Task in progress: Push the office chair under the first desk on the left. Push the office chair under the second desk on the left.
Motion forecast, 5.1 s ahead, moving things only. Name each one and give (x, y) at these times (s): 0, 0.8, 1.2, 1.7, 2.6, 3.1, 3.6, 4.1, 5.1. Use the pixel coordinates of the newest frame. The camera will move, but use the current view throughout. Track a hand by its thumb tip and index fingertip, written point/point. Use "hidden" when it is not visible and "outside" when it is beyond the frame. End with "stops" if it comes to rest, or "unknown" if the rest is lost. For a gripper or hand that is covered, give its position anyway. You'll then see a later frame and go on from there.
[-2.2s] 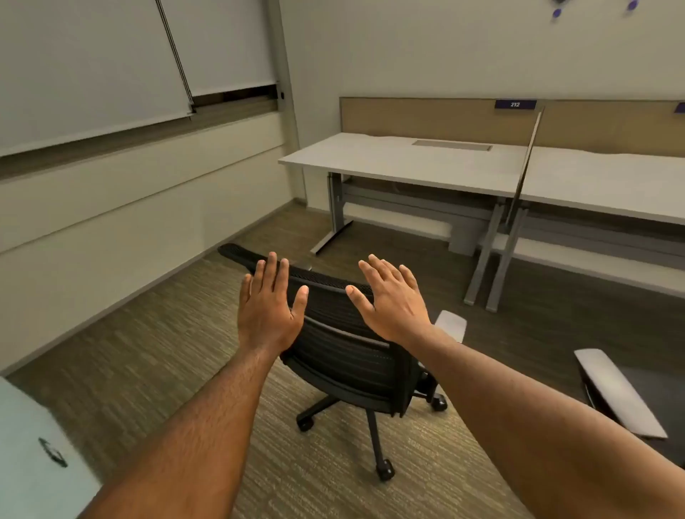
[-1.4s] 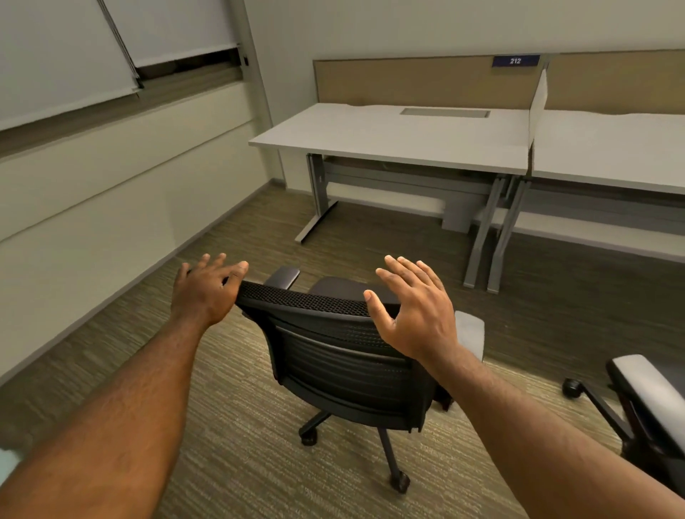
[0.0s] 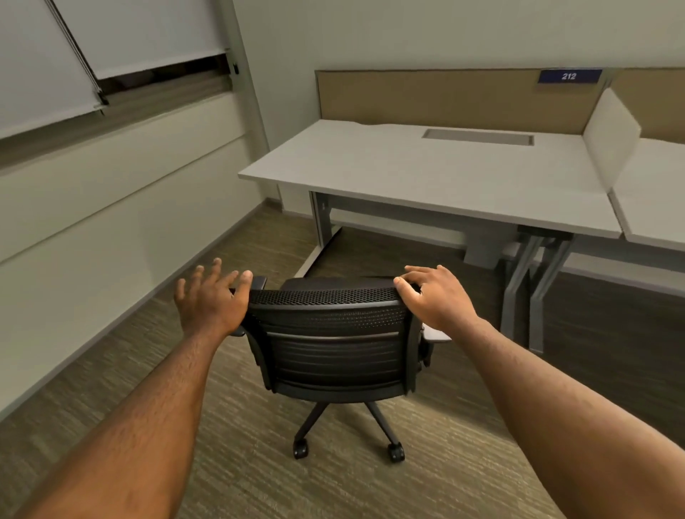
black mesh-back office chair: (337, 353) (327, 297) (325, 283) (341, 265) stops
left hand: (245, 273)/(235, 271) (247, 202)/(240, 209) (253, 192)/(237, 194) (288, 212)/(265, 202) (534, 328)/(522, 293) outside unknown
right hand: (396, 278)/(396, 281) (372, 199)/(371, 205) (370, 180)/(367, 187) (380, 197)/(390, 187) (624, 382)/(667, 371) outside unknown

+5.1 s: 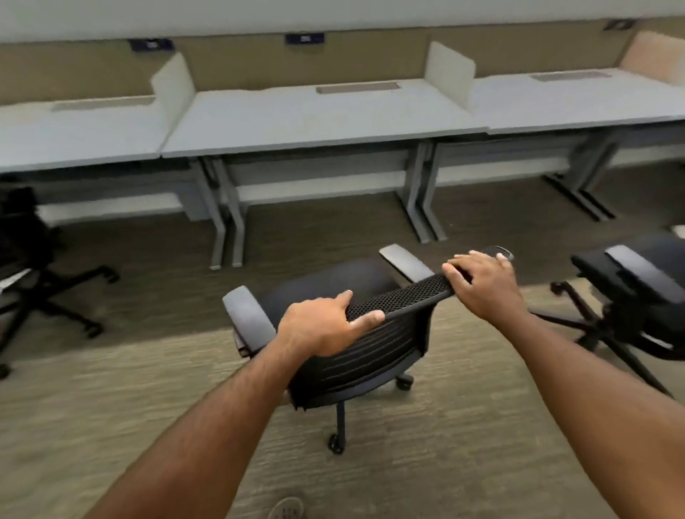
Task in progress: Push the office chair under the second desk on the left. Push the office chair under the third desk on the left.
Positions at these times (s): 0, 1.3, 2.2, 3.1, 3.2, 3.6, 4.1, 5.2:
black mesh-back office chair: (353, 337) (339, 300) (329, 252) (312, 221) (303, 229) stops
left hand: (380, 311)/(349, 289) (298, 217)/(272, 227) (292, 170)/(271, 185) (285, 151)/(264, 142) (289, 161)/(266, 146) (310, 192)/(292, 184) (417, 241)/(404, 230) outside
right hand: (445, 267)/(447, 267) (395, 200)/(402, 211) (358, 144)/(369, 154) (332, 129)/(336, 132) (328, 137)/(332, 132) (345, 183)/(351, 171) (460, 245)/(477, 235) outside

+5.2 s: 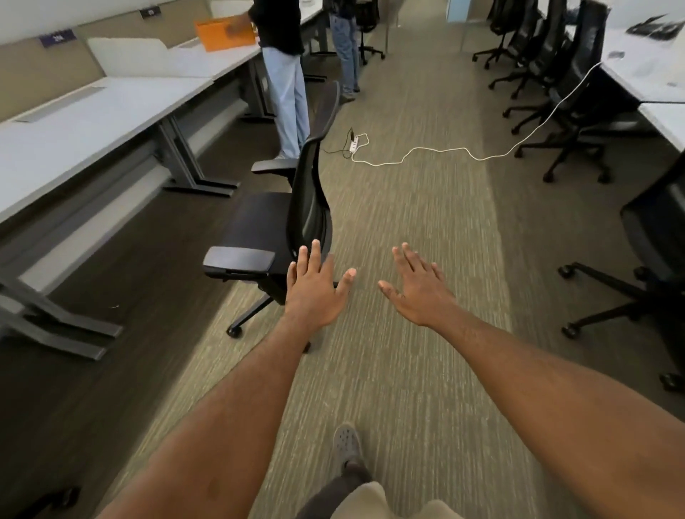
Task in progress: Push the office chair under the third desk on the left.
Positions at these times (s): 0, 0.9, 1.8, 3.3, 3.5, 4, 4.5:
black mesh-back office chair: (284, 230) (297, 220) (300, 200) (179, 159) (171, 151) (163, 135) (164, 116)
left hand: (350, 265)/(328, 247) (338, 124)/(310, 118) (326, 111)/(285, 119) (153, 105)/(137, 130) (143, 104)/(129, 130) (125, 102)/(116, 129) (137, 132)/(107, 137)
right hand: (380, 278)/(398, 243) (338, 108)/(345, 98) (306, 88)/(315, 107) (163, 88)/(166, 102) (152, 88)/(155, 101) (139, 87)/(140, 100) (118, 124)/(105, 131)

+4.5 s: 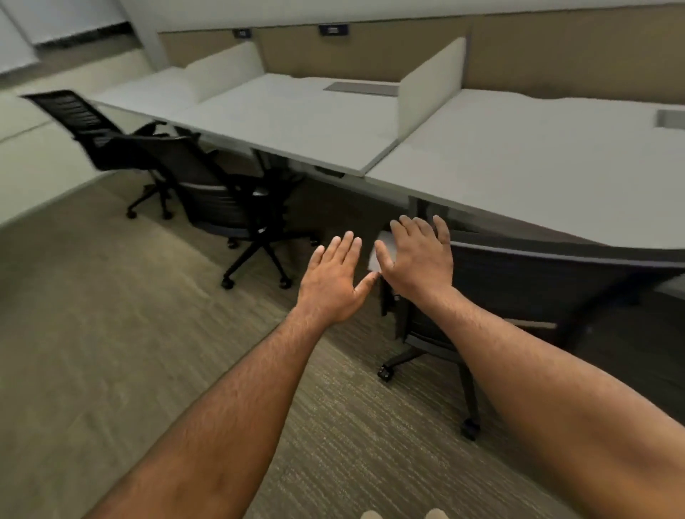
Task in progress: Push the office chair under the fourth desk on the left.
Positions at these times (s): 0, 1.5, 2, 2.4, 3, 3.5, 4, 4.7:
left hand: (374, 272)/(357, 237) outside outside outside outside outside outside (21, 99)/(21, 95)
right hand: (382, 244)/(397, 229) outside outside outside outside outside/(5, 144) (16, 125)/(28, 119) (49, 81)/(63, 79)

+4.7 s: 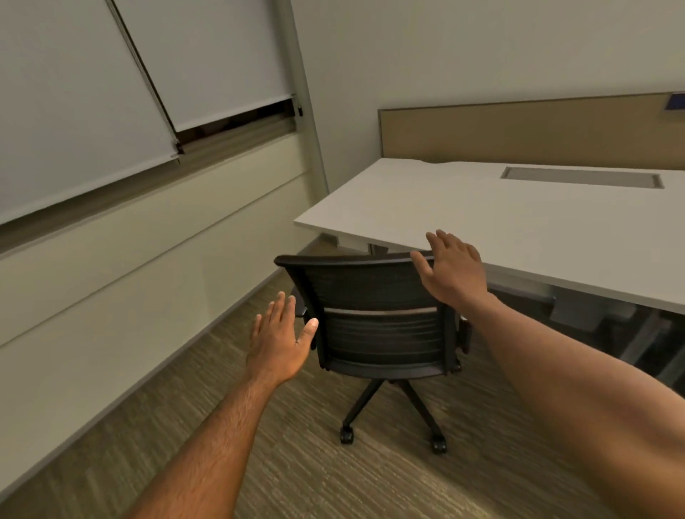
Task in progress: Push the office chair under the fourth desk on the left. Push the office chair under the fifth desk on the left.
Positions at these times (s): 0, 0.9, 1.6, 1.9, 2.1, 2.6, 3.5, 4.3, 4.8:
black mesh-back office chair: (383, 326) (383, 339) (412, 335) (428, 325) (433, 320) (442, 311) (527, 337) stops
left hand: (309, 314)/(286, 290) (293, 240)/(288, 225) (328, 227)/(331, 221) (346, 223)/(350, 220) (358, 219)/(359, 217) (375, 208)/(371, 198) (403, 214)/(393, 201) (618, 481)/(644, 427) unknown
right hand: (415, 250)/(429, 235) (408, 256)/(430, 278) (432, 245)/(451, 261) (457, 235)/(479, 241) (470, 228)/(493, 234) (489, 215)/(513, 214) (486, 235)/(511, 223) outside unknown

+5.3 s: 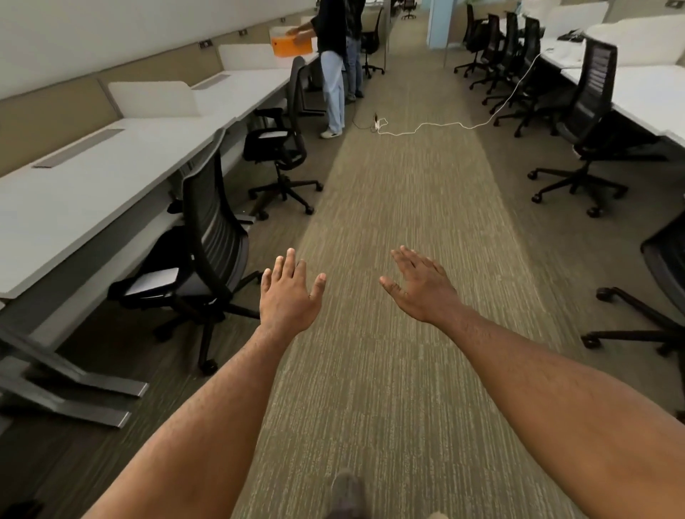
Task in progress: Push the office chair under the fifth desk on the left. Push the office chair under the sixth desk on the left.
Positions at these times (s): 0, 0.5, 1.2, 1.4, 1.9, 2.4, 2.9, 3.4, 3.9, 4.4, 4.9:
black mesh-back office chair: (198, 257) (198, 257) (198, 257) (198, 257) (213, 249) (197, 245) (175, 230) (166, 215) (171, 196) (171, 196) hidden
left hand: (321, 275)/(298, 258) (304, 202)/(288, 195) (213, 165)/(190, 161) (198, 151)/(179, 161) (187, 149)/(172, 169) (144, 167)/(124, 179) (112, 170)/(88, 180) (105, 170)/(84, 179) (140, 146)/(120, 158) (258, 109)/(246, 114) (331, 93)/(324, 94)
right hand: (385, 278)/(397, 249) (356, 200)/(368, 180) (265, 167)/(266, 156) (245, 150)/(243, 142) (207, 134)/(209, 139) (193, 139)/(199, 143) (171, 142)/(181, 144) (159, 141)/(169, 145) (179, 127)/(178, 127) (277, 106)/(277, 107) (348, 93)/(353, 91)

